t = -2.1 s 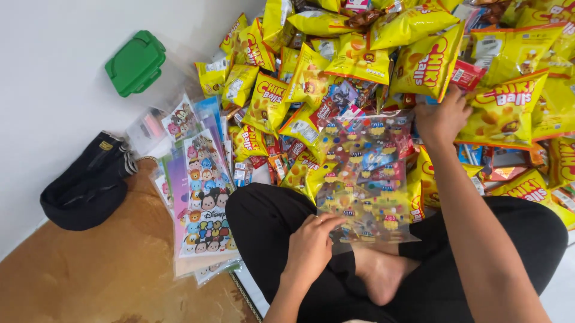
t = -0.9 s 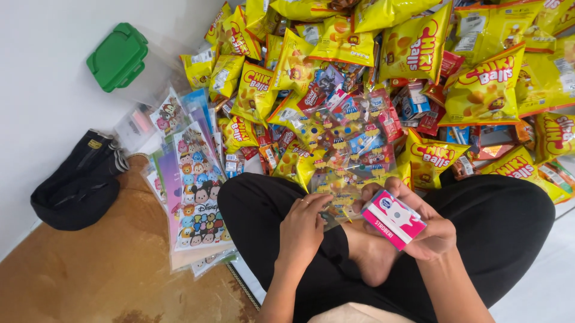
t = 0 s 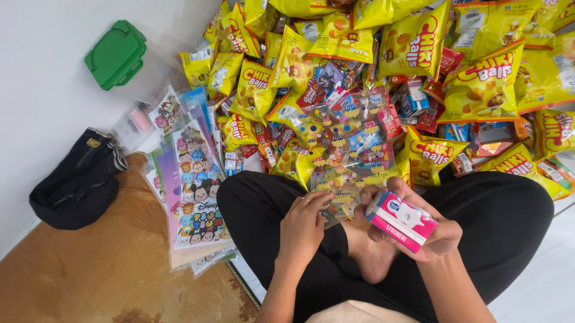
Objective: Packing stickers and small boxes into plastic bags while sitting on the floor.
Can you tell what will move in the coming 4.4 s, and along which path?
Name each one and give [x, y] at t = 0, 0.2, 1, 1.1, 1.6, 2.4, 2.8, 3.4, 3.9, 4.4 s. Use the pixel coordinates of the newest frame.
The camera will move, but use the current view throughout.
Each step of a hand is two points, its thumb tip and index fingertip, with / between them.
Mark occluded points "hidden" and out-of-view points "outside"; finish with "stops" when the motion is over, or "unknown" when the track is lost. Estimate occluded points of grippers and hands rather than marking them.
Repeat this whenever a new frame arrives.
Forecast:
clear patterned plastic gift bag: [349, 153] [349, 153] [350, 152] [351, 152] [352, 153] [352, 153] [357, 147] [361, 120] [361, 122] [346, 136]
pink strawberry milk carton: [402, 222] [403, 224] [423, 232] [423, 235] [424, 240] [344, 219] [357, 207] [345, 166] [344, 166] [337, 165]
left hand: [315, 216]/[333, 196] [315, 216]/[334, 196] [316, 216]/[334, 195] [317, 216]/[334, 195] [329, 207]/[334, 199] [328, 219]/[345, 200] [326, 213]/[344, 190] [324, 171]/[337, 155] [322, 170]/[331, 157] [297, 162]/[307, 132]
right hand: [428, 236]/[397, 193] [430, 237]/[398, 193] [439, 214]/[399, 237] [442, 214]/[399, 242] [438, 218]/[397, 246] [348, 232]/[350, 209] [362, 218]/[354, 194] [355, 176]/[355, 154] [384, 165]/[382, 168] [416, 164]/[386, 155]

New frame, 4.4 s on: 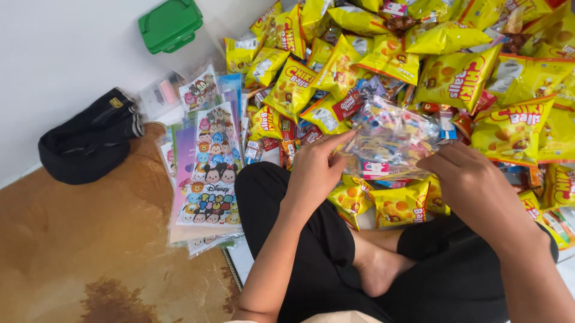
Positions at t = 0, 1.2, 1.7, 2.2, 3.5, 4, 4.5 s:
clear patterned plastic gift bag: [391, 142] [387, 154] [388, 154] [379, 158] [390, 158] [374, 159] [370, 166]
red snack packet: hidden [411, 128] [462, 121] [397, 160] hidden hidden hidden
orange snack packet: hidden hidden hidden hidden [420, 160] [406, 155] [381, 187]
left hand: [338, 157]/[355, 130] [335, 177]/[348, 152] [338, 176]/[352, 153] [334, 179]/[343, 153] [347, 181]/[356, 157] [340, 183]/[348, 157] [341, 186]/[349, 160]
right hand: [450, 181]/[424, 167] [403, 144]/[424, 129] [457, 124]/[471, 109] [381, 166]/[383, 154] [436, 169]/[434, 160] [408, 168]/[436, 144] [398, 212]/[387, 181]

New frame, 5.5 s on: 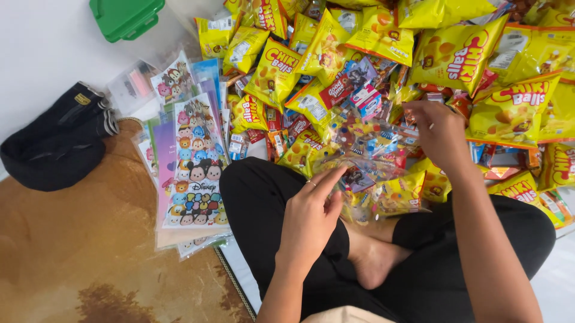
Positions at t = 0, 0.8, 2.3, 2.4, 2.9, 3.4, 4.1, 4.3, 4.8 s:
clear patterned plastic gift bag: [368, 166] [362, 160] [369, 164] [371, 163] [369, 164] [373, 167] [380, 172] [374, 169] [378, 172]
orange and white wafer packet: hidden hidden [383, 205] [375, 190] [364, 185] [355, 172] [361, 173] [357, 173] [364, 173]
small pink candy packet: hidden hidden hidden hidden hidden hidden [482, 76] [477, 78] [467, 129]
left hand: [337, 192]/[345, 164] [336, 191]/[344, 162] [334, 185]/[343, 156] [334, 184]/[343, 155] [338, 183]/[346, 156] [333, 183]/[342, 155] [333, 181]/[342, 155] [328, 181]/[335, 154] [335, 183]/[345, 156]
right hand: [417, 112]/[405, 106] [399, 111]/[390, 93] [426, 200]/[415, 203] [405, 198]/[400, 193] [387, 204]/[372, 197] [430, 149]/[426, 151] [450, 99]/[452, 89] [447, 113]/[445, 110] [456, 129]/[459, 120]

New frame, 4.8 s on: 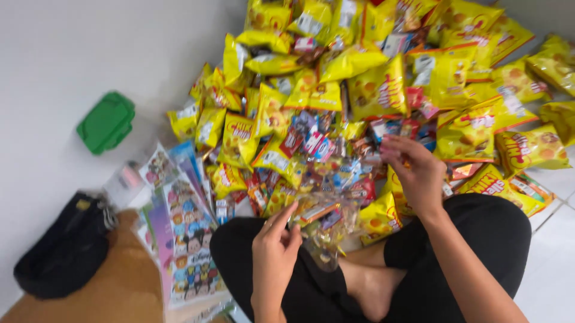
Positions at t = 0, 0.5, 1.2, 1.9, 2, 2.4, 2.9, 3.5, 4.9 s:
clear patterned plastic gift bag: [331, 208] [322, 207] [323, 206] [322, 213] [319, 212] [309, 205] [304, 206] [321, 210] [323, 246]
orange and white wafer packet: [318, 212] [304, 217] [308, 214] [307, 218] [305, 218] hidden hidden hidden hidden
small pink candy packet: [392, 151] [326, 218] hidden hidden hidden hidden hidden hidden hidden
yellow Chiki Balls snack bag: [379, 218] [377, 219] [375, 220] [454, 189] [427, 193] [298, 243] [295, 232] [317, 233] [348, 249]
left hand: [296, 228]/[297, 202] [292, 229]/[291, 203] [290, 229]/[290, 203] [293, 234]/[294, 209] [293, 232]/[294, 208] [280, 244]/[286, 212] [275, 238]/[286, 214] [277, 232]/[286, 214] [249, 240]/[228, 234]
right hand: [386, 152]/[385, 145] [324, 228]/[315, 211] [388, 226]/[378, 197] [481, 190]/[480, 165] [491, 196]/[490, 170] [335, 223]/[320, 221] [308, 241]/[300, 237] [365, 231]/[364, 220] [391, 249]/[399, 247]

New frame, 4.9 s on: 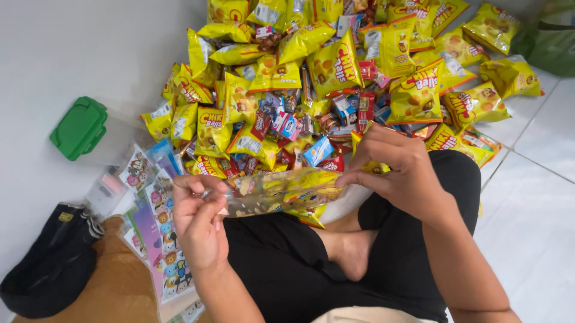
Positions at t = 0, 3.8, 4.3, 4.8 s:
Disney Tsum Tsum plastic bag: [171, 240] [180, 241] [191, 244] [252, 128]
left hand: [220, 200]/[199, 195] [213, 199]/[194, 201] [209, 197]/[202, 193] [298, 152]/[316, 152]

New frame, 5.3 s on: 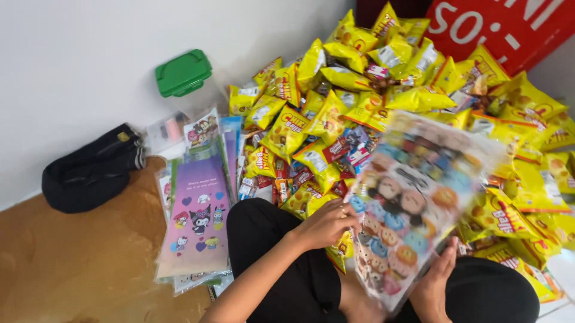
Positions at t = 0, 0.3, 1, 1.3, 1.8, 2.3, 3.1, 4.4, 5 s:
Disney Tsum Tsum plastic bag: [418, 206] [381, 199] [388, 205] [390, 206] [383, 205] [337, 205] [336, 201] [350, 194] [351, 196]
blue and brown milk carton: [421, 177] [421, 177] [421, 177] [421, 177] [421, 177] [421, 177] [412, 194] [340, 223] [339, 224]
left hand: [346, 222]/[356, 231] [345, 224]/[348, 228] [348, 243]/[342, 221] [352, 249]/[356, 231] [329, 246]/[353, 240] [289, 262]/[312, 228] [297, 256]/[323, 216] [309, 222]/[322, 197] [313, 224]/[325, 199]
right hand: [408, 259]/[451, 252] [405, 268]/[402, 255] [389, 258]/[396, 258] [385, 261]/[393, 262] [373, 270]/[374, 260] [374, 239]/[368, 215] [415, 197]/[412, 177] [376, 197]/[368, 187] [395, 228]/[403, 230]

